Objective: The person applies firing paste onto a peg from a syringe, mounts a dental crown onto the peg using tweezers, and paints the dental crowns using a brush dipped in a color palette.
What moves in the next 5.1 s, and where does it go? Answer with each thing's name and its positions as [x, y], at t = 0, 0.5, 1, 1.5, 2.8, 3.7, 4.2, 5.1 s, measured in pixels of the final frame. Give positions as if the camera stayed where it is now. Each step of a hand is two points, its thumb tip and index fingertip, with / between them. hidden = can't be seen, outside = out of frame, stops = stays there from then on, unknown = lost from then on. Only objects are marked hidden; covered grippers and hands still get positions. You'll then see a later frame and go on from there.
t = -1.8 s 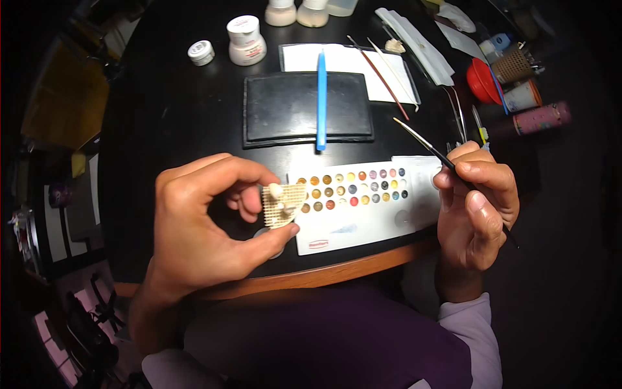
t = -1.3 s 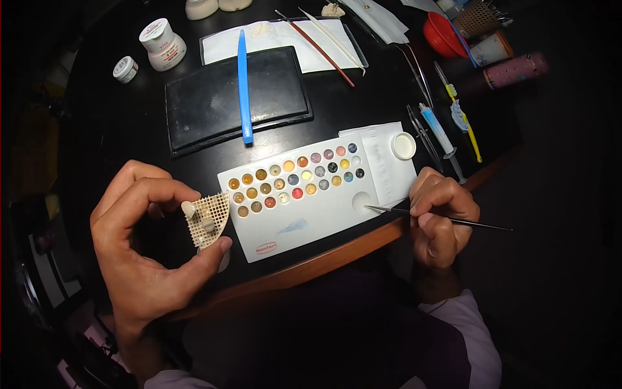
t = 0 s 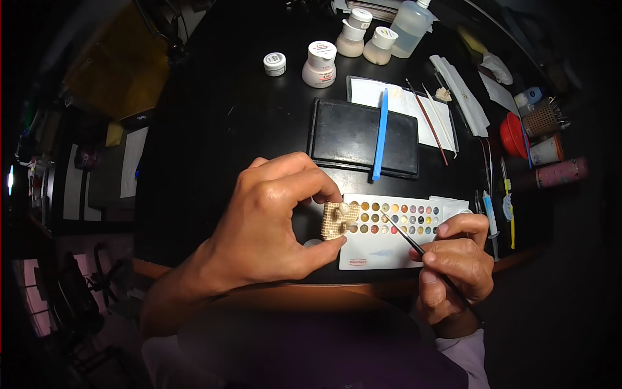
black-handled fine paintbrush: [432, 265] [405, 264] [408, 263] [407, 263] [408, 264] [411, 264] [417, 269] [417, 269]
right hand: [424, 270]/[425, 255] [403, 271]/[393, 258] [406, 268]/[394, 258] [407, 269]/[393, 255] [406, 268]/[393, 255] [407, 267]/[396, 253] [412, 273]/[401, 261] [411, 273]/[400, 258]

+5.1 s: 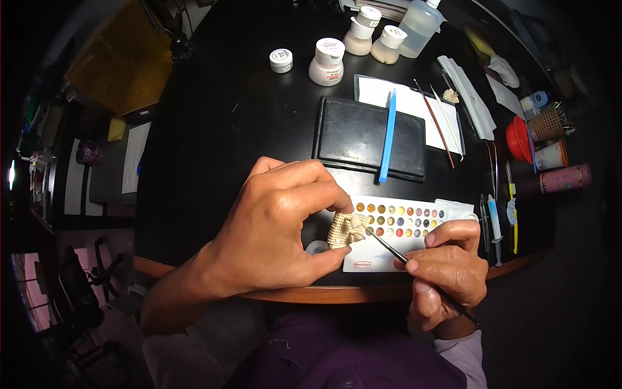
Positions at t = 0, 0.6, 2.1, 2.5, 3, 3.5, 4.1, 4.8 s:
honeycomb firing tray with dental crowns on pegs: [345, 230] hidden [345, 232] [347, 233] [347, 232] [343, 226] [318, 187] [310, 198]
black-handled fine paintbrush: [423, 274] [423, 275] [419, 270] [423, 274] [421, 273] [438, 275] [493, 274] [488, 269]
right hand: [416, 277]/[406, 263] [417, 276]/[407, 265] [414, 272]/[403, 261] [417, 275]/[407, 264] [415, 275]/[404, 263] [432, 278]/[426, 265] [492, 272]/[492, 257] [488, 272]/[488, 260]

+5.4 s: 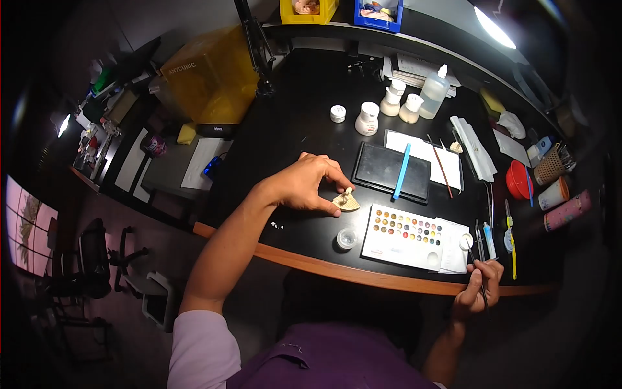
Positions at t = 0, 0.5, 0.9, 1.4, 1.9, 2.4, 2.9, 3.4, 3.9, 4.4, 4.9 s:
black-handled fine paintbrush: [479, 274] [477, 276] [469, 277] [451, 265] [444, 246] [447, 254] [426, 247] stops
left hand: [336, 217]/[351, 190] [319, 208]/[338, 190] [300, 133]/[289, 143] [304, 132]/[291, 144] [308, 139]/[296, 146] [307, 140]/[296, 146] [309, 142]/[298, 147] [308, 142]/[298, 147] [308, 142]/[298, 147] [299, 136]/[287, 143] [300, 138]/[287, 143]
right hand: [478, 273]/[476, 263] [480, 262]/[478, 257] [477, 270]/[478, 264] [461, 271]/[465, 259] [454, 266]/[454, 252] [454, 266]/[457, 258] [436, 256]/[439, 256] [444, 257]/[446, 258] unknown

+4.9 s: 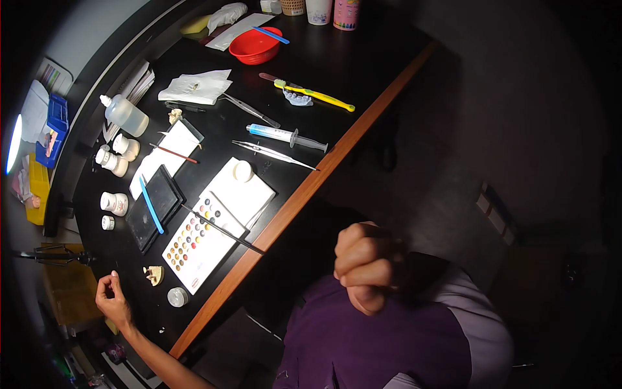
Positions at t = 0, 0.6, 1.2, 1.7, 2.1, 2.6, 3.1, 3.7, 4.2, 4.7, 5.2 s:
black-handled fine paintbrush: [223, 230] [223, 230] [223, 230] [223, 230] [223, 230] [223, 230] [208, 218] [280, 198] [282, 202] [247, 197] [254, 205]
left hand: [111, 272]/[114, 282] [103, 274]/[111, 279] [139, 300]/[128, 267] [144, 297]/[134, 265] [126, 283]/[127, 274] [130, 288]/[135, 269] [129, 290]/[135, 272] [123, 286]/[124, 273] [132, 295]/[126, 264] [162, 291]/[143, 262] [164, 286]/[147, 264]
right hand: [344, 287]/[345, 283] [289, 293]/[296, 292] [229, 227]/[211, 236] [225, 198]/[207, 203] [254, 174]/[244, 171] [226, 211]/[210, 214] [213, 228]/[210, 230] [244, 203]/[236, 205] [256, 195]/[255, 191] [227, 210]/[224, 200] [231, 214]/[225, 207]

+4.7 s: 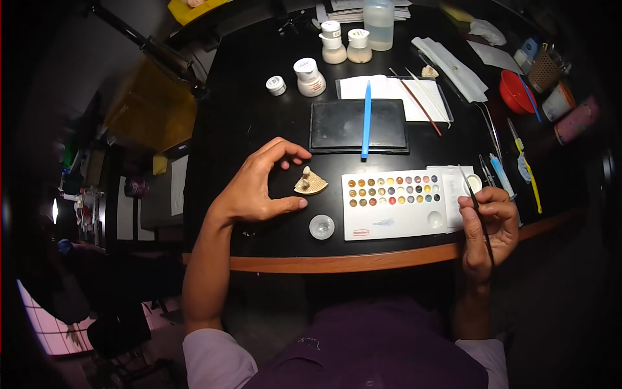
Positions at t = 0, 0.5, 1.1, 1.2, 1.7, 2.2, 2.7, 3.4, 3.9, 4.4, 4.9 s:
honeycomb firing tray with dental crowns on pegs: [310, 183] [310, 183] [310, 183] [310, 183] [310, 183] [310, 183] [308, 184] [307, 181] [302, 180] [320, 162] [331, 174]
black-handled fine paintbrush: [480, 216] [482, 226] [487, 240] [487, 239] [490, 240] [487, 251] [488, 246] [484, 256] [490, 253] [471, 141] [429, 145]
left hand: [304, 206]/[307, 161] [312, 204]/[308, 166] [310, 203]/[309, 167] [311, 203]/[307, 167] [310, 203]/[307, 170] [314, 203]/[307, 166] [310, 203]/[302, 168] [308, 201]/[303, 170] [303, 198]/[300, 169] [316, 183]/[325, 149] [320, 189]/[341, 158]
right hand: [467, 213]/[482, 208] [472, 221]/[474, 212] [467, 231]/[464, 228] [467, 230]/[463, 227] [473, 233]/[470, 230] [472, 243]/[470, 237] [470, 238]/[469, 237] [471, 244]/[468, 237] [475, 245]/[472, 239] [440, 145]/[428, 137] [397, 151]/[388, 143]

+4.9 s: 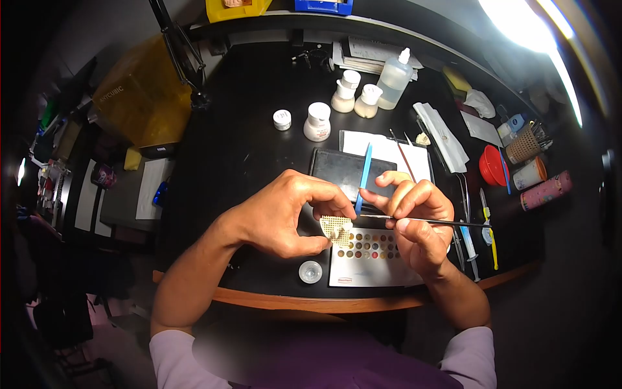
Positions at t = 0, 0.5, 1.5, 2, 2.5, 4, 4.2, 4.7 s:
honeycomb firing tray with dental crowns on pegs: [336, 230] [340, 243] [341, 248] [340, 251] [339, 250] [349, 236] stops
black-handled fine paintbrush: [426, 221] [417, 225] [414, 230] [412, 231] [411, 232] [426, 240] [418, 245] [418, 252]
left hand: [323, 241]/[347, 217] [326, 253]/[351, 233] [325, 260]/[353, 239] [324, 260]/[350, 240] [323, 260]/[348, 241] [340, 253]/[346, 222] [344, 247]/[339, 220] [346, 247]/[339, 221]
right hand: [403, 224]/[397, 216] [394, 229]/[395, 229] [393, 233]/[393, 235] [392, 235]/[392, 236] [393, 237]/[390, 239] [398, 230]/[407, 228] [385, 234]/[398, 231] [378, 240]/[391, 242]

